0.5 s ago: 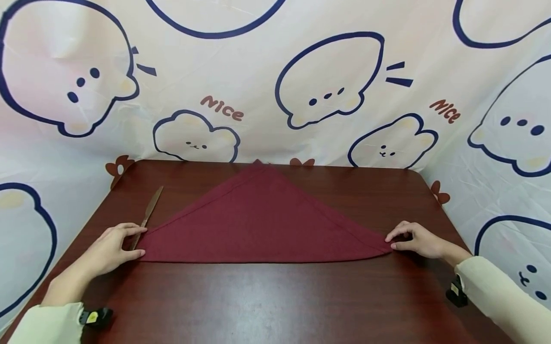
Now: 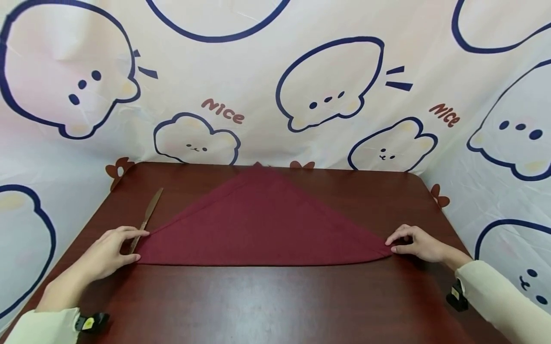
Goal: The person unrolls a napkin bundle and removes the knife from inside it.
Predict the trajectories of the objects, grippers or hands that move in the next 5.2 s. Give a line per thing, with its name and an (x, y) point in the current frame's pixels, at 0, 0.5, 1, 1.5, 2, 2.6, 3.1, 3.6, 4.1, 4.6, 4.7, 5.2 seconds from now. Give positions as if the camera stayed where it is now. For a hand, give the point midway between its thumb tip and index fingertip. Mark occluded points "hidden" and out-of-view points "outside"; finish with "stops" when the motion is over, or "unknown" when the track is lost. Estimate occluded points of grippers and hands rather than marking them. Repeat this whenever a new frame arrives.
bronze table knife: (147, 219) (148, 220) (147, 220) (147, 220) (147, 221) (147, 221) (147, 217) (146, 208) (147, 205) (150, 199) stops
left hand: (138, 246) (131, 246) (135, 241) (134, 246) (131, 247) (129, 247) (127, 241) (128, 229) (129, 224) (132, 218) (132, 217) (136, 216)

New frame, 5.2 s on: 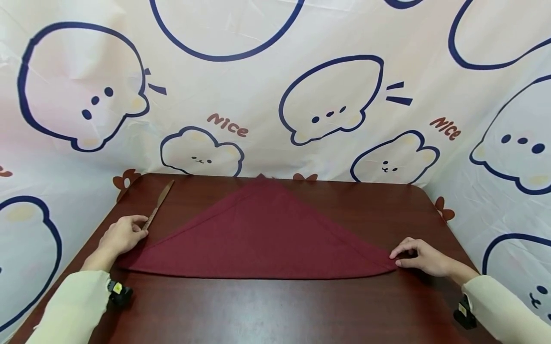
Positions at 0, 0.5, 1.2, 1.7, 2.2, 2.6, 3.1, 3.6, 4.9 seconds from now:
bronze table knife: (157, 208) (158, 207) (158, 207) (158, 207) (155, 207) (154, 207) (152, 213) (147, 212) (168, 207)
left hand: (141, 226) (142, 225) (142, 225) (142, 225) (142, 224) (140, 224) (139, 227) (139, 228) (164, 221)

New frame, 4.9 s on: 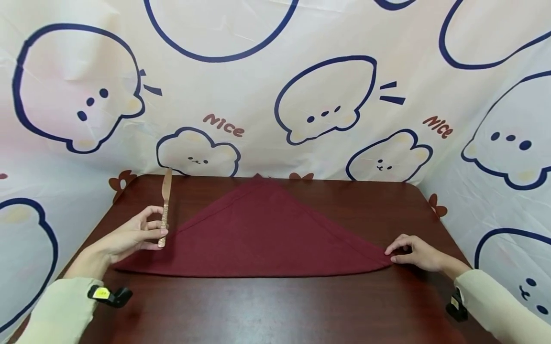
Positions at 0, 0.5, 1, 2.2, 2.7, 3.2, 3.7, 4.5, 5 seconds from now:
bronze table knife: (165, 207) (183, 203) (208, 206) (257, 202) (273, 203) (295, 202) (302, 204) (316, 204) (326, 206)
left hand: (161, 222) (181, 220) (205, 222) (256, 216) (271, 217) (293, 214) (300, 215) (314, 215) (324, 215)

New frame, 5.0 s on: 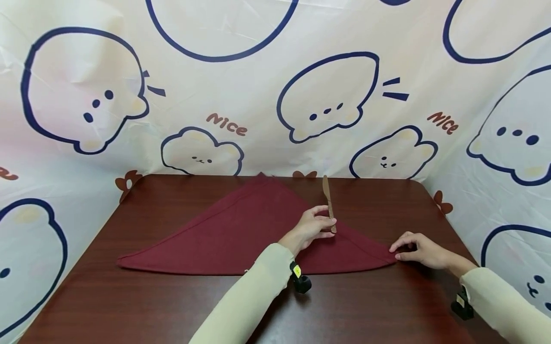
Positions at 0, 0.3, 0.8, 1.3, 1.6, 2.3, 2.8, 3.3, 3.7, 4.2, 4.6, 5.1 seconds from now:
bronze table knife: (330, 204) (336, 204) (342, 206) stops
left hand: (328, 213) (334, 214) (342, 216) (344, 217) (344, 216) (343, 214) (348, 213) (345, 209) (341, 206) (331, 207) (327, 210) (312, 208)

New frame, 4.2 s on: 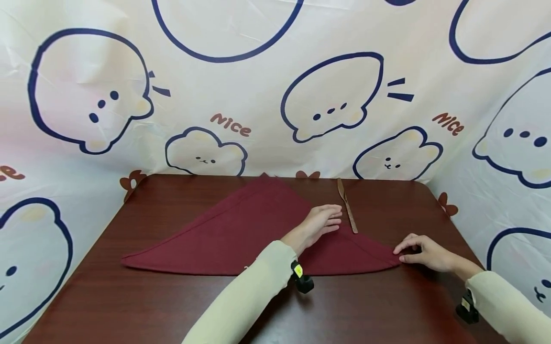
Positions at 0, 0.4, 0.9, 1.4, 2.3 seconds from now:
left hand: (335, 208) (330, 210) (315, 209) (289, 211) (260, 220)

